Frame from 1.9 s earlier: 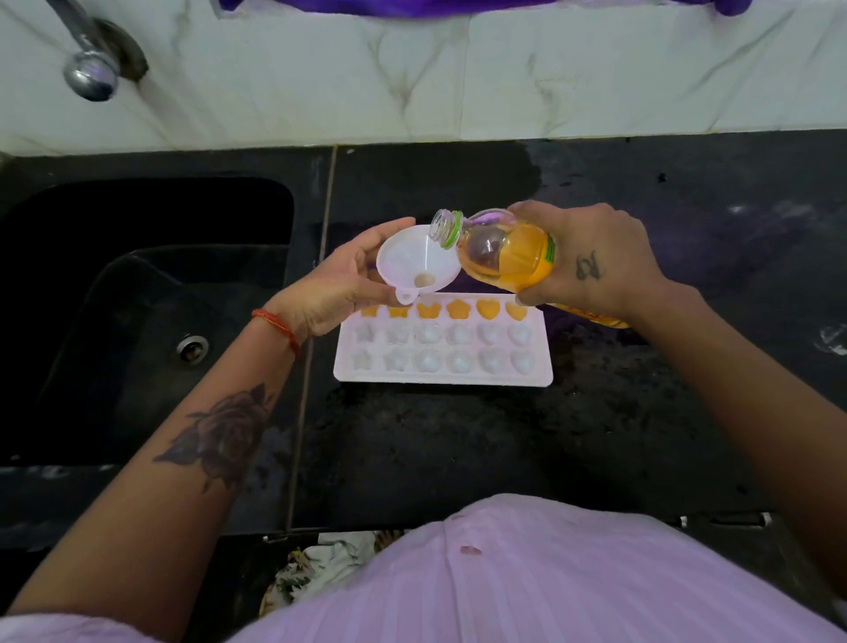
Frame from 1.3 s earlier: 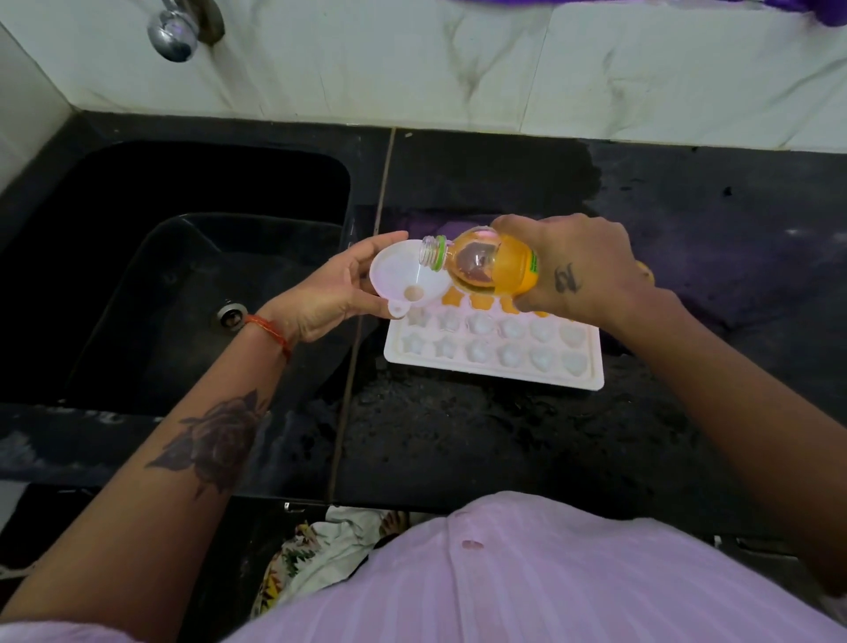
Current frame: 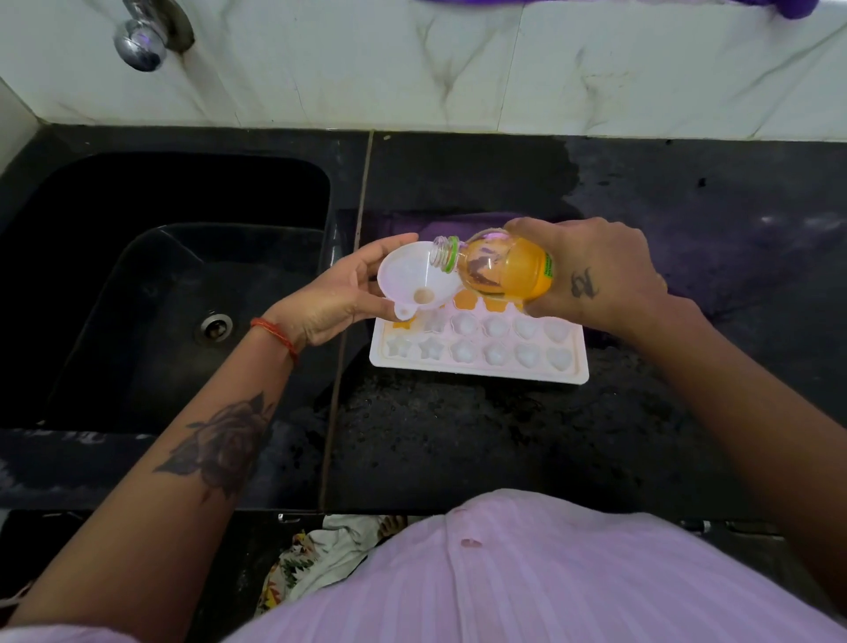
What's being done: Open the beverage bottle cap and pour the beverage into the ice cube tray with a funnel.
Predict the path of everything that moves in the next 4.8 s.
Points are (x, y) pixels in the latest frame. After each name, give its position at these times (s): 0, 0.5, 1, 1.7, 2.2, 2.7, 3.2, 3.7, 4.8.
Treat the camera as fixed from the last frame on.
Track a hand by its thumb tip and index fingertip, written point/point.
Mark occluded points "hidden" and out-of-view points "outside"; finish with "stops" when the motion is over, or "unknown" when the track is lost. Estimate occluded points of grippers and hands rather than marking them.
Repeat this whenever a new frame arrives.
clear bottle of orange drink: (535, 269) (557, 274) (559, 274) (599, 285) (598, 284) (629, 292) (644, 297) (644, 294) (676, 303)
white plastic funnel: (418, 277) (431, 285) (433, 278) (465, 285) (465, 284) (495, 280) (503, 286) (509, 278) (536, 287)
left hand: (408, 322)/(421, 249) (416, 331)/(436, 256) (420, 327)/(436, 250) (448, 333)/(470, 257) (450, 330)/(471, 255) (477, 325)/(498, 252) (485, 329)/(508, 256) (490, 324)/(513, 251) (515, 327)/(540, 259)
right hand: (513, 293)/(499, 223) (538, 281)/(519, 216) (533, 302)/(527, 222) (566, 303)/(564, 231) (569, 308)/(565, 228) (597, 309)/(596, 239) (619, 304)/(613, 233) (613, 318)/(615, 237) (643, 312)/(648, 241)

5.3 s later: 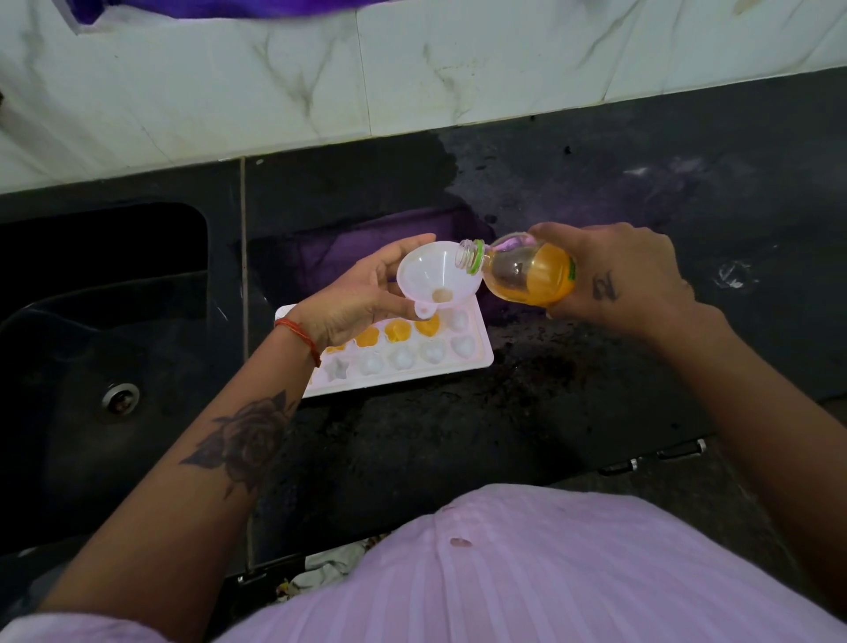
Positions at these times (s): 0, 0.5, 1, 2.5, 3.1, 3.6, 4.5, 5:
clear bottle of orange drink: (561, 273) (583, 274) (579, 271) (388, 300) (390, 299) (424, 302) (437, 303) (476, 306)
white plastic funnel: (438, 276) (457, 278) (455, 277) (279, 343) (274, 337) (306, 332) (313, 327) (345, 329)
left hand: (426, 322)/(438, 249) (446, 324)/(458, 250) (443, 322)/(455, 250) (268, 398)/(276, 310) (266, 393)/(272, 304) (294, 385)/(305, 297) (304, 383)/(313, 294) (333, 383)/(349, 294)
right hand: (539, 299)/(526, 226) (553, 286)/(547, 221) (545, 295)/(543, 222) (385, 317)/(339, 259) (385, 327)/(344, 262) (420, 319)/(377, 253) (428, 331)/(390, 256) (456, 324)/(428, 262)

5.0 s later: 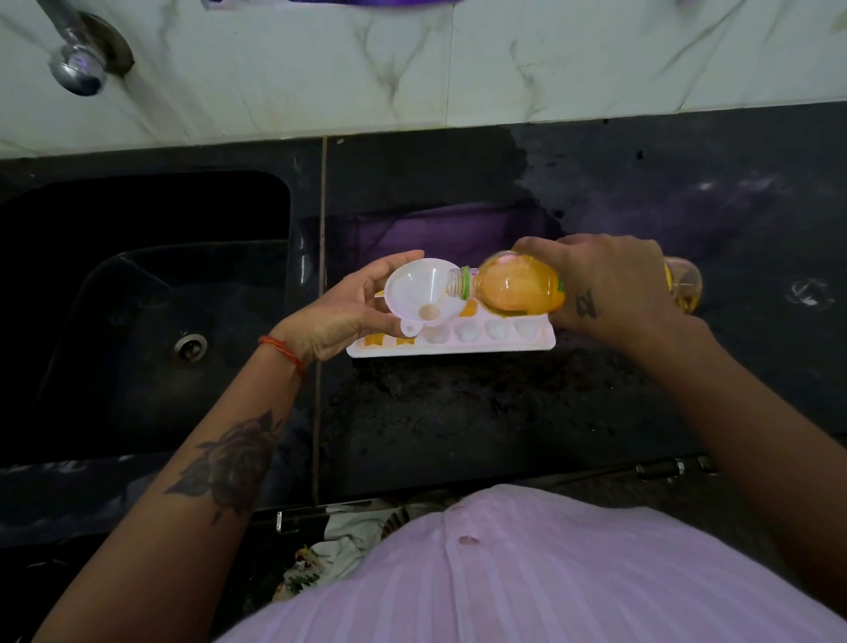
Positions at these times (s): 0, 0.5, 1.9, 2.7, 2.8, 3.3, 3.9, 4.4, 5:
clear bottle of orange drink: (553, 285) (552, 286) (602, 290) (645, 297) (643, 297) (652, 297) (685, 301) (684, 298) (634, 252)
white plastic funnel: (425, 294) (430, 295) (471, 289) (505, 289) (504, 289) (514, 280) (539, 287) (540, 285) (525, 247)
left hand: (411, 341)/(429, 263) (414, 341)/(433, 265) (453, 335)/(473, 261) (486, 333)/(505, 263) (483, 333)/(505, 263) (489, 322)/(513, 255) (515, 325)/(538, 257) (516, 325)/(541, 257) (505, 297)/(518, 231)
right hand: (530, 301)/(512, 239) (532, 305)/(516, 240) (567, 303)/(564, 239) (605, 300)/(603, 239) (606, 299)/(602, 236) (607, 303)/(613, 241) (642, 305)/(641, 243) (640, 301)/(642, 240) (585, 286)/(607, 207)

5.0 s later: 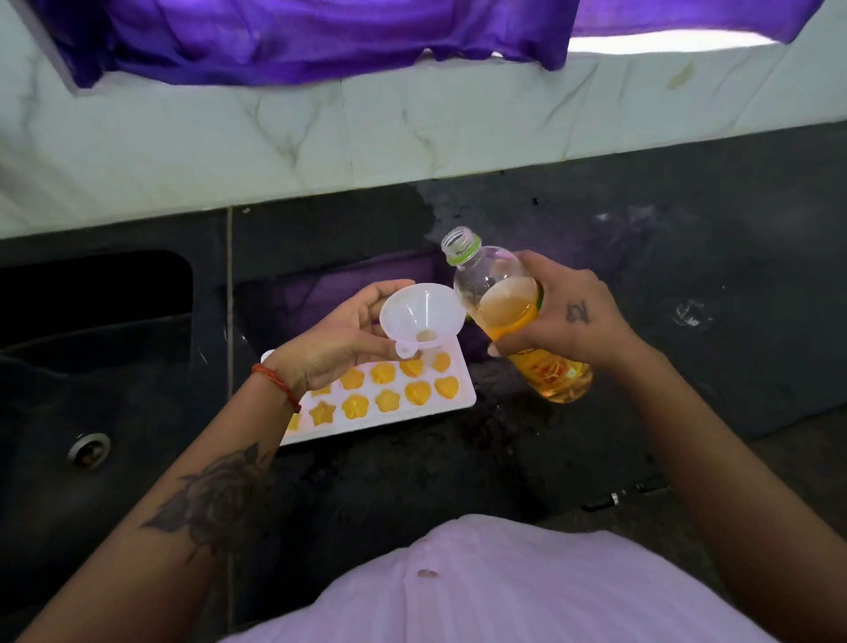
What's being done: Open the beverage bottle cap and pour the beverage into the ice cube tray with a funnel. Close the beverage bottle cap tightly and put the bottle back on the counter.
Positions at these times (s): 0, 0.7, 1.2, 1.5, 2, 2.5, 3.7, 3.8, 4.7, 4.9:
clear bottle of orange drink: (516, 318) (397, 216) (403, 232) (405, 231) (406, 232) (407, 235) stops
white plastic funnel: (422, 317) (289, 259) (293, 269) (284, 265) stops
green bottle cap: (462, 308) (462, 308) (462, 308) (460, 262) (455, 149) (404, 149) (404, 150) (403, 151) (397, 151) (410, 141)
left hand: (412, 365)/(420, 295) (307, 295)/(281, 227) (312, 306)/(269, 224) (398, 241)/(352, 173) (432, 241)/(398, 180) (432, 247)/(401, 196) (425, 249)/(398, 202) stops
right hand: (484, 348)/(494, 269) (377, 244)/(403, 182) (400, 274)/(420, 202) (449, 307)/(440, 278) (450, 170)/(444, 137) (396, 154)/(379, 143) (390, 160)/(392, 136) (386, 165)/(400, 136) (382, 161)/(394, 143) (375, 155)/(420, 144)

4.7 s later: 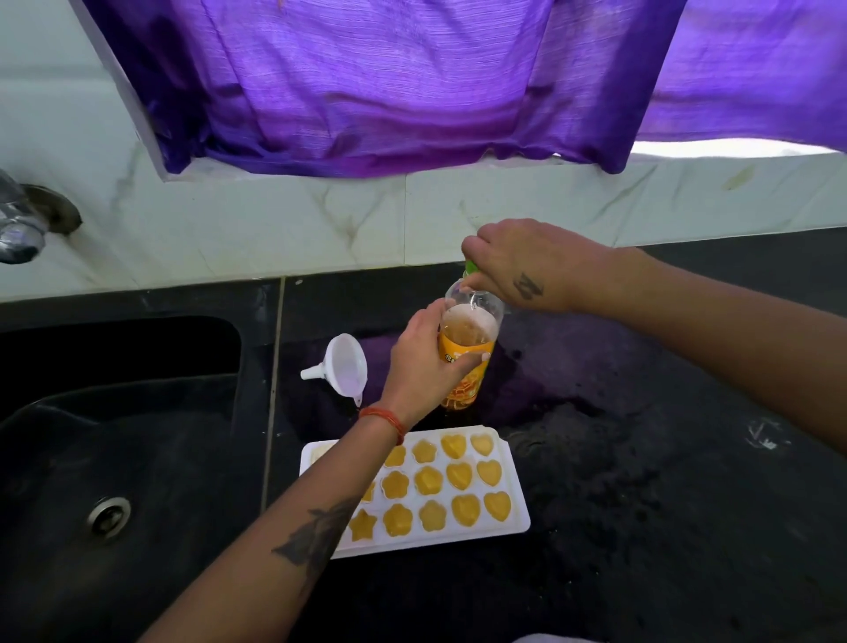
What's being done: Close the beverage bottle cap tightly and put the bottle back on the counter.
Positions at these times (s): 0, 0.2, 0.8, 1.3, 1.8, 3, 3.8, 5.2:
green bottle cap: (471, 266) (486, 257) (481, 269) (478, 265) (482, 268) stops
left hand: (485, 350)/(455, 304) (488, 355)/(459, 303) (485, 357)/(461, 306) (481, 354)/(464, 306) (481, 359)/(467, 308) (483, 356)/(459, 300) (480, 360)/(462, 303) (468, 377)/(450, 315)
right hand: (455, 276)/(465, 254) (449, 270)/(491, 256) (463, 283)/(471, 259) (462, 271)/(478, 258) (472, 276)/(452, 260) (478, 274)/(462, 252) (477, 270)/(457, 250) (474, 355)/(501, 311)

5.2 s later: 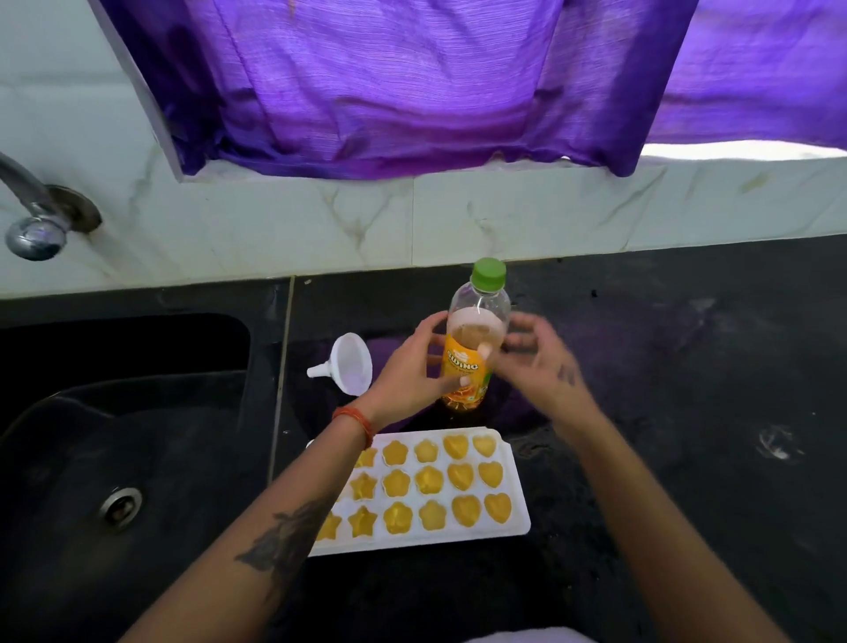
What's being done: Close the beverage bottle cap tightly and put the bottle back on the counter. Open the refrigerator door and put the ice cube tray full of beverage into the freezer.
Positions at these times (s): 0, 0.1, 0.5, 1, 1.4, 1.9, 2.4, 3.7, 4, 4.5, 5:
clear bottle of orange drink: (474, 339) (474, 338) (465, 308) (432, 230) (432, 230) (432, 231) (432, 231) hidden hidden hidden hidden
white plastic funnel: (347, 365) (347, 365) (347, 365) (347, 370) (342, 324) (357, 281) (363, 286) hidden hidden hidden hidden
green bottle cap: (488, 274) (488, 274) (476, 233) (435, 166) (437, 169) (437, 169) (437, 169) hidden hidden hidden hidden
left hand: (470, 377)/(454, 316) (464, 383)/(459, 328) (331, 323)/(342, 289) (322, 393)/(335, 358) (324, 349)/(334, 328) (352, 267)/(346, 257) (358, 279)/(345, 241) unknown
right hand: (476, 356)/(504, 313) (446, 387)/(484, 324) (439, 335)/(477, 297) (411, 257)/(445, 226) (427, 283)/(451, 254) (470, 376)/(472, 353) (459, 381)/(460, 360) outside unknown

